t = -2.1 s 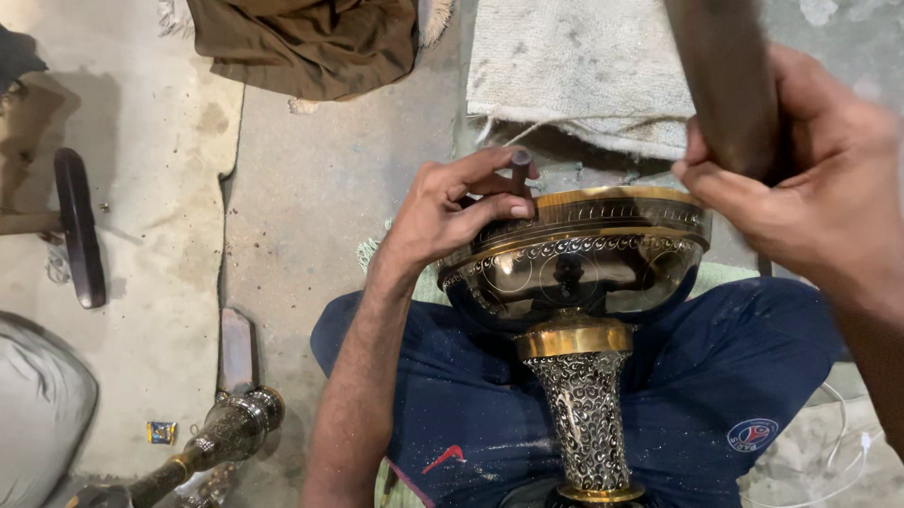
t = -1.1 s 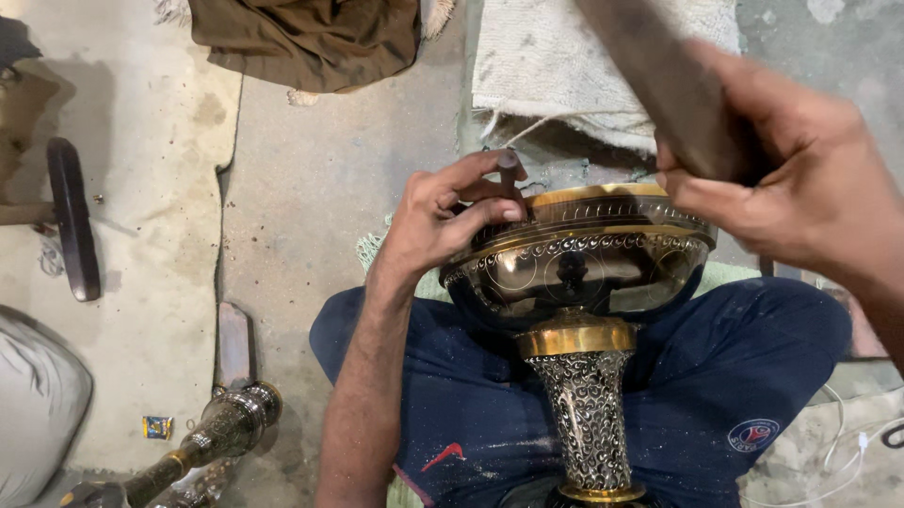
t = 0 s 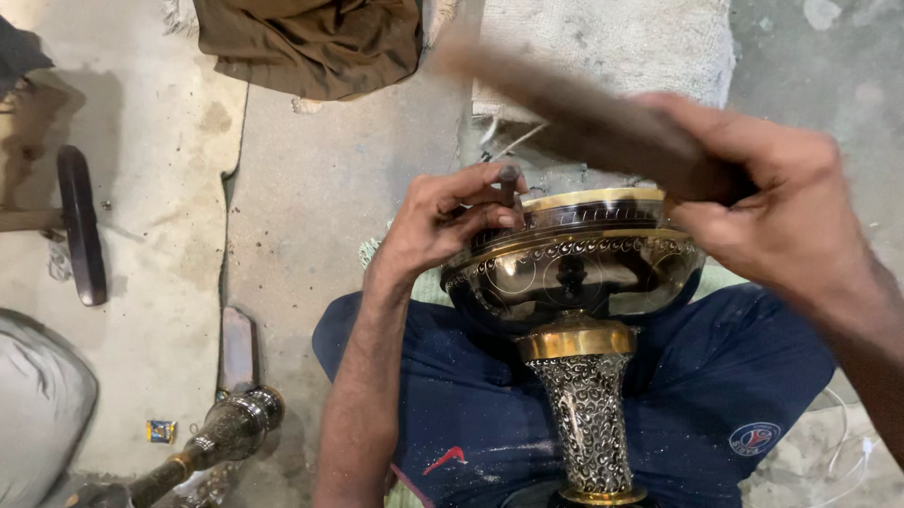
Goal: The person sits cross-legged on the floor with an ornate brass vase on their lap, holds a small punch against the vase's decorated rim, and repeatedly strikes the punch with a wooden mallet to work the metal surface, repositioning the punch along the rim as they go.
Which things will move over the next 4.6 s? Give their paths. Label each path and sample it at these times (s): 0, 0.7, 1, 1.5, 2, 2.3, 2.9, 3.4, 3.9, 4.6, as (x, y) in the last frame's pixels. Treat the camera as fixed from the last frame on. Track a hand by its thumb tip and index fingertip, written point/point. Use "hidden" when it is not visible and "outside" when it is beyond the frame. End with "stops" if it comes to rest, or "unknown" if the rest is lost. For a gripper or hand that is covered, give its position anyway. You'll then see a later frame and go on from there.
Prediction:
wooden mallet stick: (600, 124) (590, 127) (578, 163) (581, 126) (581, 145) (637, 85) (673, 122) (672, 125) (657, 125) (668, 105)
small metal punch: (508, 190) (499, 198) (498, 196) (499, 194) (493, 196) (492, 186) (524, 164) (533, 176) stops
left hand: (508, 211)/(514, 178) (502, 222)/(508, 186) (498, 212)/(502, 172) (497, 216)/(505, 184) (496, 215)/(503, 194) (497, 215)/(500, 176) (530, 196)/(533, 160) (532, 202)/(542, 164) (524, 206)/(522, 173) (521, 203)/(528, 172)
right hand: (685, 189)/(639, 124) (680, 203)/(640, 97) (653, 203)/(614, 113) (648, 206)/(613, 118) (675, 190)/(636, 133) (683, 161)/(659, 71) (703, 204)/(730, 127) (727, 198)/(731, 161) (686, 187)/(687, 166) (712, 180)/(708, 156)

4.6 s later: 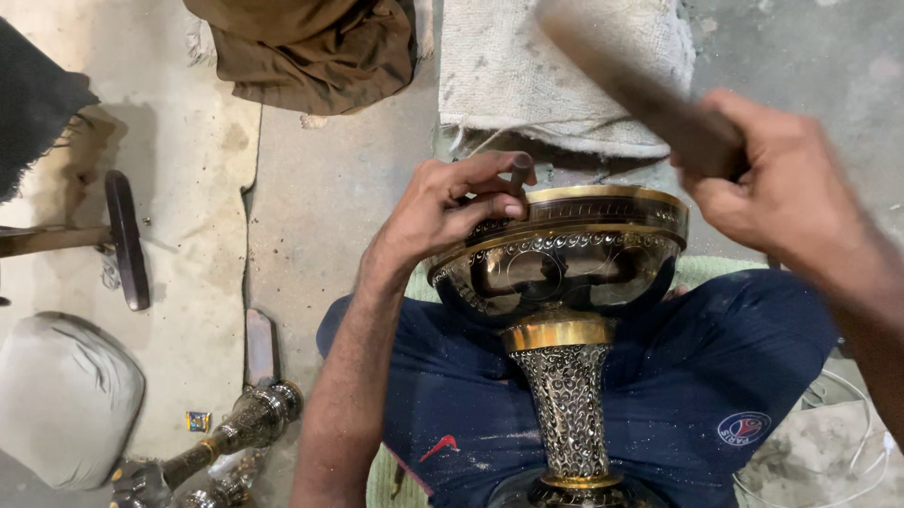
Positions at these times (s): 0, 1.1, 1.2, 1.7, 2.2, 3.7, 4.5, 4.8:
wooden mallet stick: (650, 99) (615, 131) (613, 122) (607, 126) (614, 152) (666, 103) (620, 157) (669, 114)
left hand: (512, 202)/(517, 172) (513, 198)/(519, 153) (511, 199)/(516, 152) (511, 201)/(513, 163) (515, 203)/(516, 167) (518, 202)/(522, 164) (520, 201)/(527, 163) (523, 201)/(529, 173)
right hand: (699, 171)/(693, 146) (696, 179)/(701, 150) (680, 176)/(692, 147) (679, 184)/(674, 160) (703, 193)/(688, 164) (668, 199)/(664, 169) (707, 197)/(693, 169) (710, 178)/(701, 162)

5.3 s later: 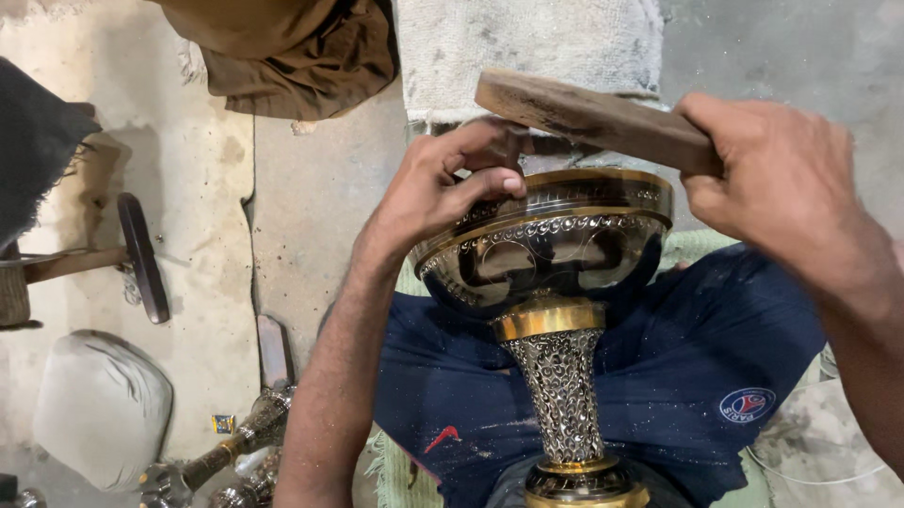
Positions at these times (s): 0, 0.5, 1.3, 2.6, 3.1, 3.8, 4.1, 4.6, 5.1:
wooden mallet stick: (605, 123) (610, 116) (647, 97) (678, 96) (613, 107) (704, 85) (658, 99) hidden hidden
small metal punch: (511, 151) (512, 155) (515, 160) (523, 148) (526, 148) (541, 136) (556, 123) (511, 107) (468, 127)
left hand: (517, 179)/(521, 143) (509, 183)/(513, 141) (512, 187)/(512, 154) (524, 179)/(525, 140) (521, 181)/(524, 142) (540, 175)/(543, 116) (560, 157)/(563, 104) (525, 147)/(521, 90) (485, 163)/(480, 122)
right hand: (699, 169)/(691, 139) (661, 195)/(641, 95) (669, 180)/(649, 101) (669, 188)/(655, 86) (664, 174)/(644, 87) (713, 166)/(716, 62) (723, 171)/(706, 89) (846, 301)/(880, 291) (812, 355)/(847, 335)

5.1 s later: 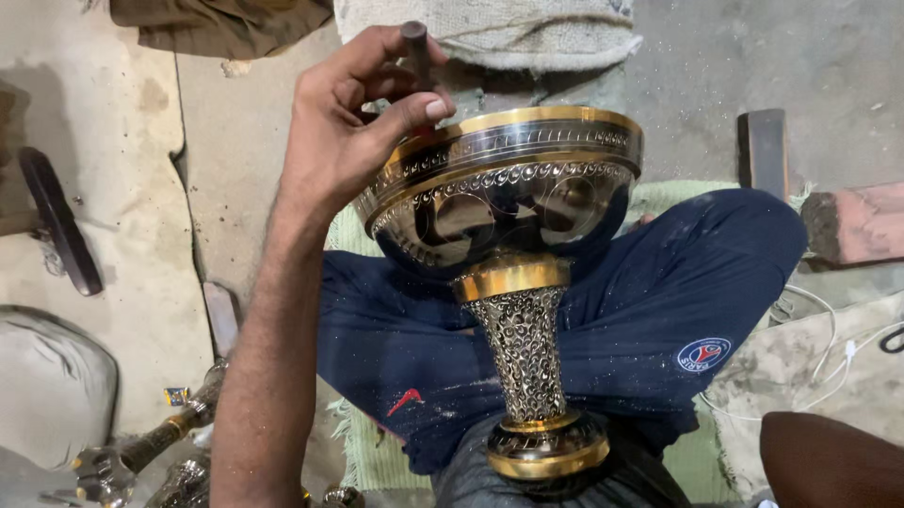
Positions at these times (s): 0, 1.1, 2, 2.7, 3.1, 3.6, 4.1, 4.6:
wooden mallet stick: hidden hidden (692, 84) (633, 101) (639, 85) (639, 92) (775, 4) (758, 2)
small metal punch: (420, 61) (470, 45) (534, 102) (529, 109) (532, 106) (533, 106) (539, 89) (537, 85)
left hand: (441, 105)/(433, 55) (475, 99)/(473, 14) (525, 143)/(543, 74) (524, 144)/(539, 83) (521, 145)/(536, 97) (522, 140)/(537, 83) (528, 129)/(545, 69) (530, 130)/(541, 62)
right hand: (763, 303)/(795, 283) (755, 294)/(793, 247) (730, 211)/(743, 116) (685, 176)/(698, 68) (673, 166)/(676, 66) (697, 157)/(710, 59) (702, 132)/(720, 90) (672, 123)/(690, 108)

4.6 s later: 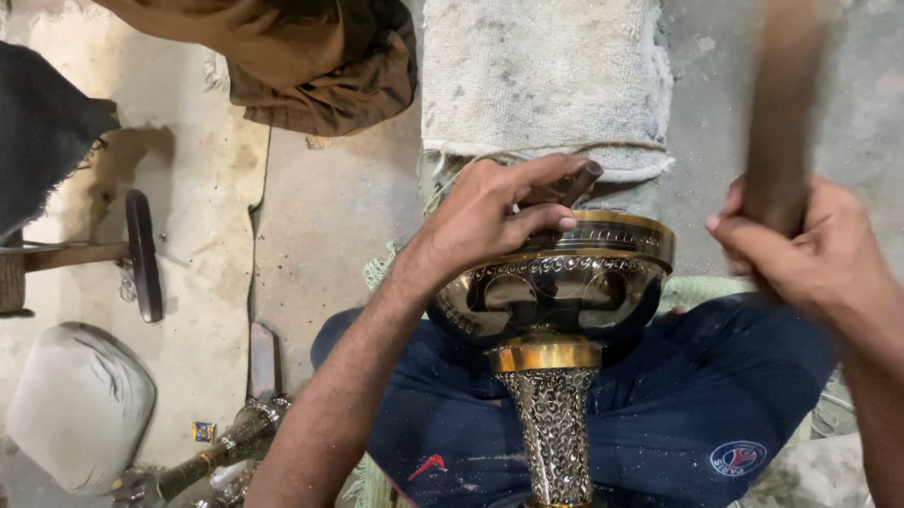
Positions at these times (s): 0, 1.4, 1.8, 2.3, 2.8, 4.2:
wooden mallet stick: (780, 134) (707, 179) (721, 172) (793, 134) (760, 165) (699, 182)
small metal punch: (579, 185) (581, 179) (590, 176) (596, 180) stops
left hand: (571, 221)/(584, 166) (576, 217)/(590, 162) (583, 213)/(597, 161) stops
right hand: (703, 226)/(720, 215) (755, 237)/(757, 216) (746, 231)/(755, 208) (730, 234)/(743, 222) (751, 240)/(757, 221) (714, 246)/(724, 225)

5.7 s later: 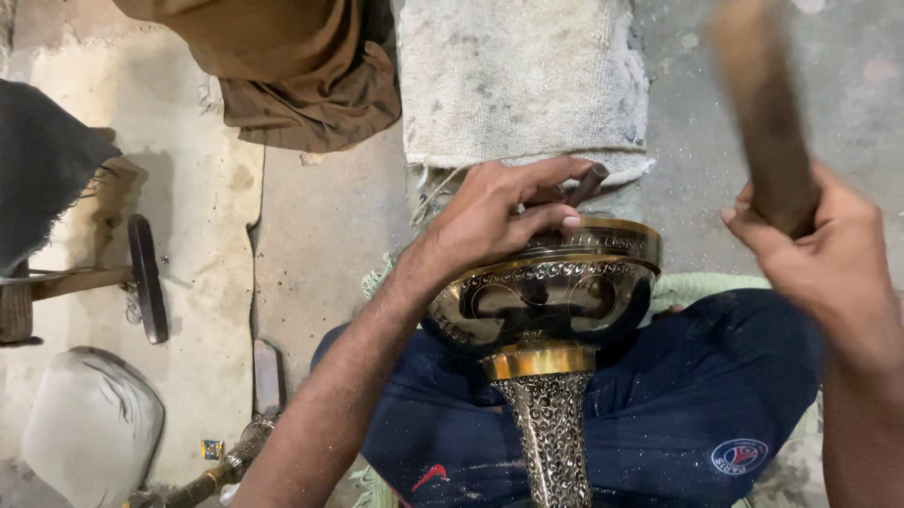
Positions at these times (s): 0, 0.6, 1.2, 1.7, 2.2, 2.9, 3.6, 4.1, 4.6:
wooden mallet stick: (770, 127) (763, 165) (730, 171) (746, 172) (683, 197) (713, 168) (714, 196) (716, 218) (720, 196)
small metal punch: (583, 188) (590, 193) (591, 195) (592, 196) (593, 195) (599, 195) stops
left hand: (574, 222)/(586, 165) (580, 226)/(593, 175) (581, 229)/(595, 175) (580, 230)/(596, 182) (581, 227)/(597, 184) (589, 230)/(607, 177) (587, 229)/(604, 183) (592, 227)/(609, 180) (590, 224)/(607, 172)
right hand: (728, 214)/(741, 195) (687, 247)/(704, 226) (700, 239)/(714, 226) (723, 242)/(724, 230) (730, 247)/(730, 223) (701, 261)/(722, 187) (718, 268)/(729, 195) (712, 257)/(734, 213) (736, 259)/(747, 194)

